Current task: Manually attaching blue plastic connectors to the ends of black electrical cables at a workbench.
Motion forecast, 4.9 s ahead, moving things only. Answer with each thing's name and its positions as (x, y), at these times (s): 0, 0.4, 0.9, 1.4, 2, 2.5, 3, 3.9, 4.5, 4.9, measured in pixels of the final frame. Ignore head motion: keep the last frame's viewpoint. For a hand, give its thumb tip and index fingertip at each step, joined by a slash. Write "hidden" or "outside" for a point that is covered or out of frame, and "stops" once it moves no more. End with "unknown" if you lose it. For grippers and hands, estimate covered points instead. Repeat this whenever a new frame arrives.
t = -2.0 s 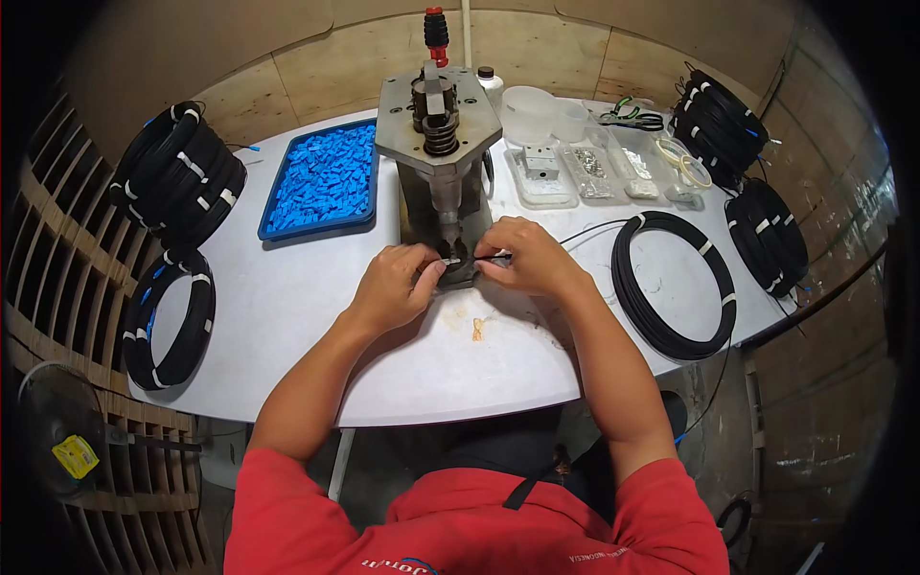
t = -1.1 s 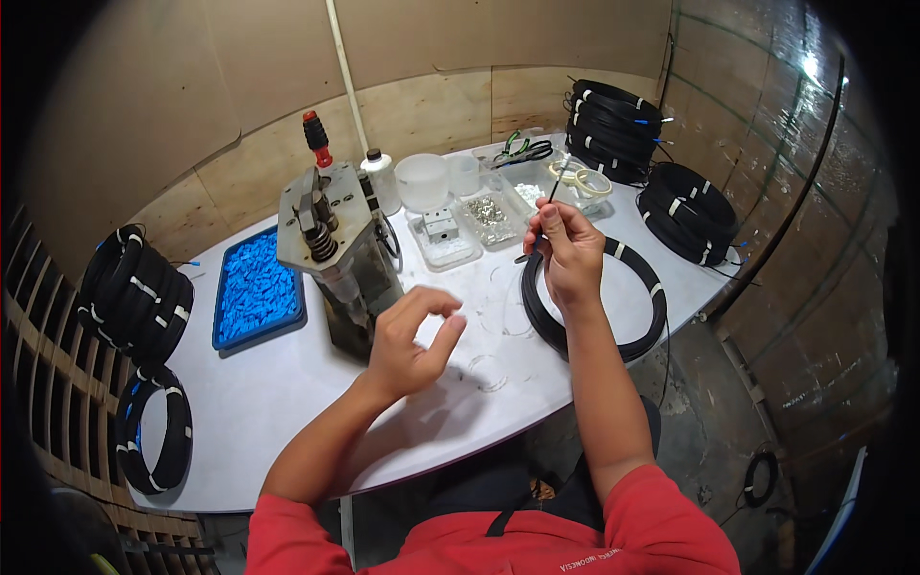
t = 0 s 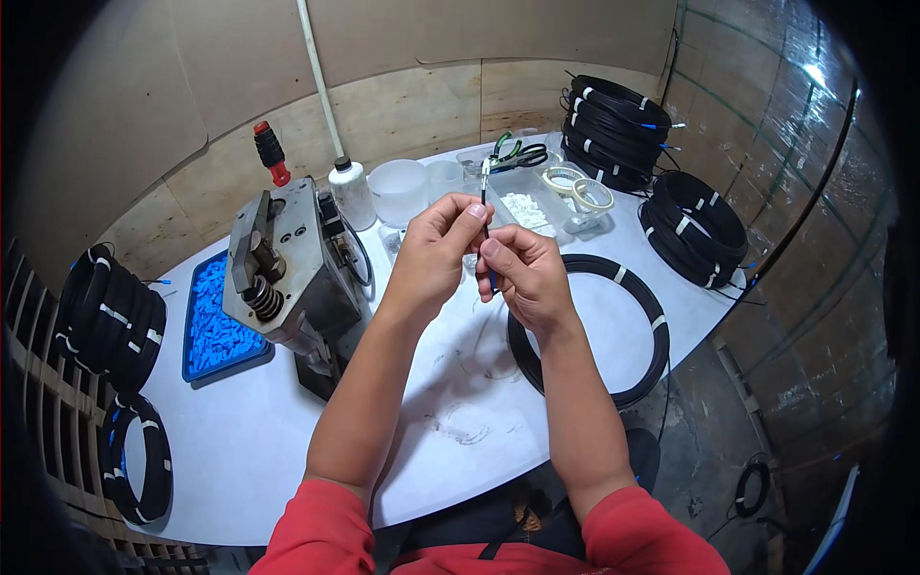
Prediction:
black cable with white tip: (484, 198) (474, 183) (474, 180) (473, 183) (476, 185) (474, 190) (474, 194) (477, 198) (502, 201) (486, 194)
left hand: (481, 207)/(491, 215) (468, 195)/(481, 200) (474, 198)/(483, 196) (473, 203)/(480, 199) (473, 205)/(482, 201) (471, 205)/(478, 203) (470, 211)/(477, 208) (479, 219)/(481, 222) (498, 220)/(496, 212) (489, 207)/(500, 209)

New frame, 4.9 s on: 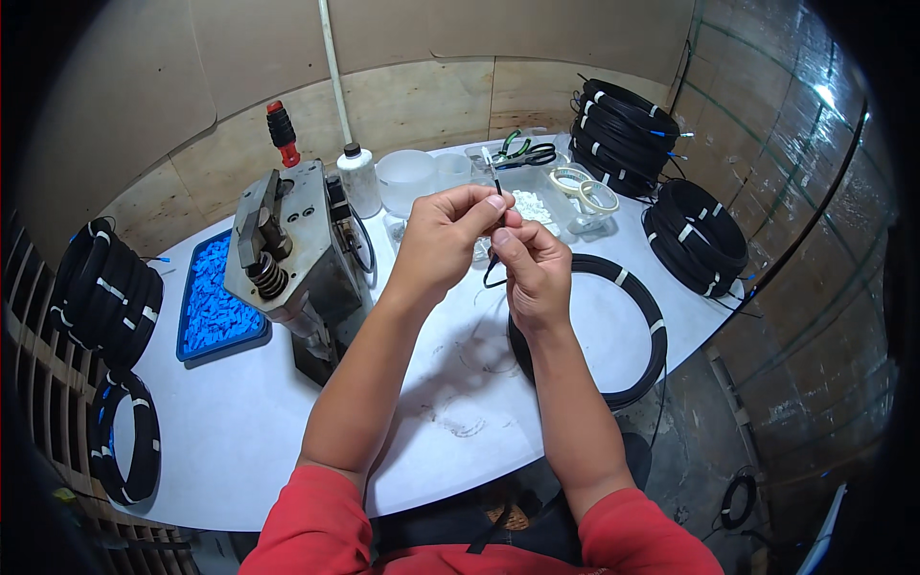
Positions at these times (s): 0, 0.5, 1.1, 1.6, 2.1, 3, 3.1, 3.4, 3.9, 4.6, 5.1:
black cable with white tip: (497, 187) (495, 188) (487, 193) (494, 198) (490, 213) (481, 227) (481, 226) (479, 227) (486, 225) (477, 230) (472, 237)
left hand: (500, 199)/(510, 202) (494, 200)/(504, 206) (491, 210)/(487, 207) (494, 209)/(492, 210) (436, 192)/(425, 177) (205, 279)/(202, 267) (215, 282)/(212, 271) (241, 292)/(237, 280) (238, 289)/(236, 283) (243, 294)/(240, 290) (232, 279)/(228, 279)
right hand: (500, 235)/(499, 238) (489, 238)/(491, 243) (497, 232)/(484, 251) (494, 228)/(486, 233) (489, 233)/(487, 242) (486, 248)/(477, 248) (486, 249)/(478, 248) (484, 251)/(475, 251) (489, 251)/(483, 253) (480, 256)/(474, 257) (474, 260)/(469, 260)

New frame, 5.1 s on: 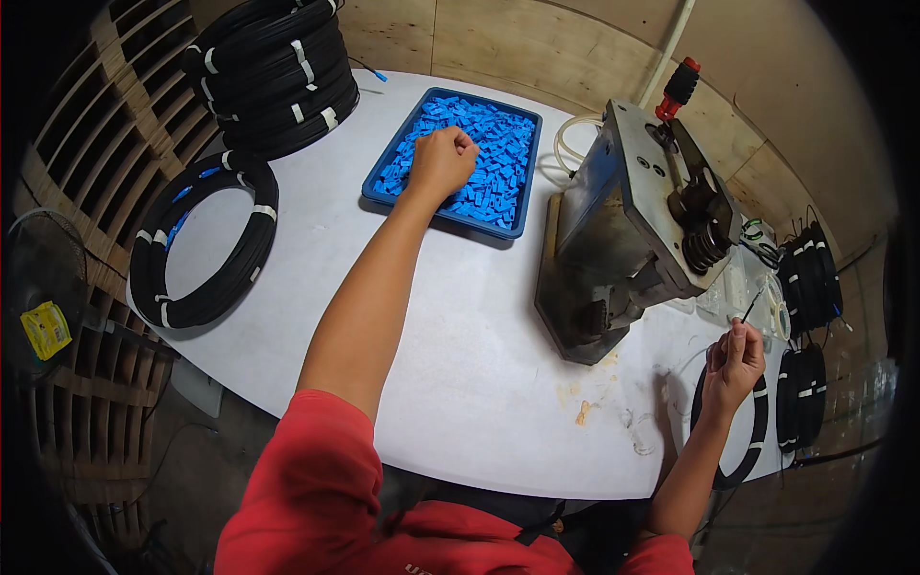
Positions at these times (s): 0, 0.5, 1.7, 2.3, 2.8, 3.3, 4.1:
black cable with white tip: (749, 309) (750, 310) (747, 309) (746, 311) (747, 310) (762, 300) (795, 289)
blue plastic connector: hidden hidden hidden hidden (475, 144) (545, 55) (786, 274)
left hand: (478, 151)/(467, 147) (473, 161)/(467, 157) (490, 149)/(478, 141) (478, 150)/(479, 140) (488, 152)/(481, 139) (542, 56)/(545, 26) (786, 276)/(790, 256)
right hand: (741, 327)/(733, 322) (740, 327)/(734, 322) (740, 324)/(731, 321) (738, 326)/(730, 322) (738, 325)/(730, 322) (752, 316)/(744, 304) (792, 300)/(778, 300)

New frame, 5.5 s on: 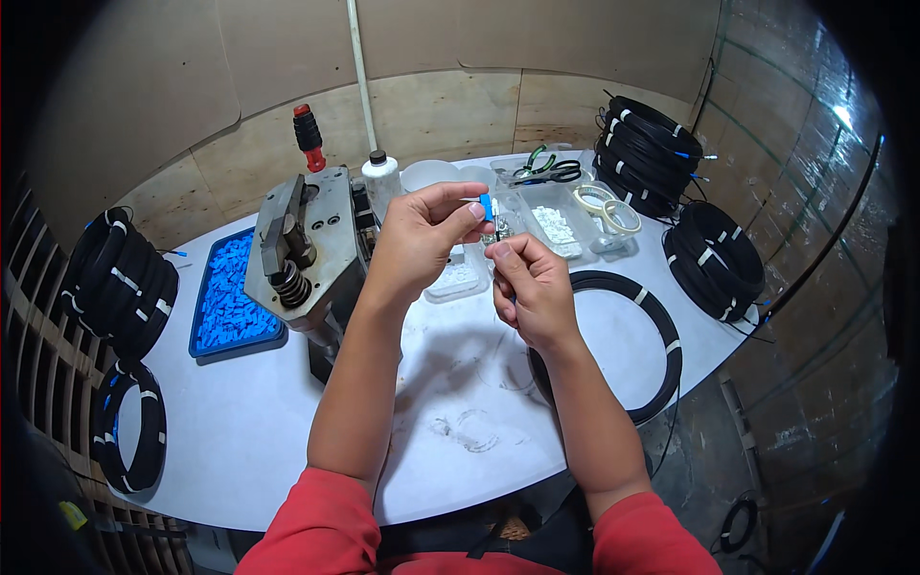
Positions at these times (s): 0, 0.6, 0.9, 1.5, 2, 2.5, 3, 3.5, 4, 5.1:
black cable with white tip: (496, 230) (493, 228) (494, 220) (504, 227) (504, 243) stops
left hand: (481, 207)/(485, 191) (478, 206)/(483, 190) (478, 200)/(481, 185) (490, 208)/(493, 196) (492, 217)/(494, 203) (496, 220)/(496, 205) stops

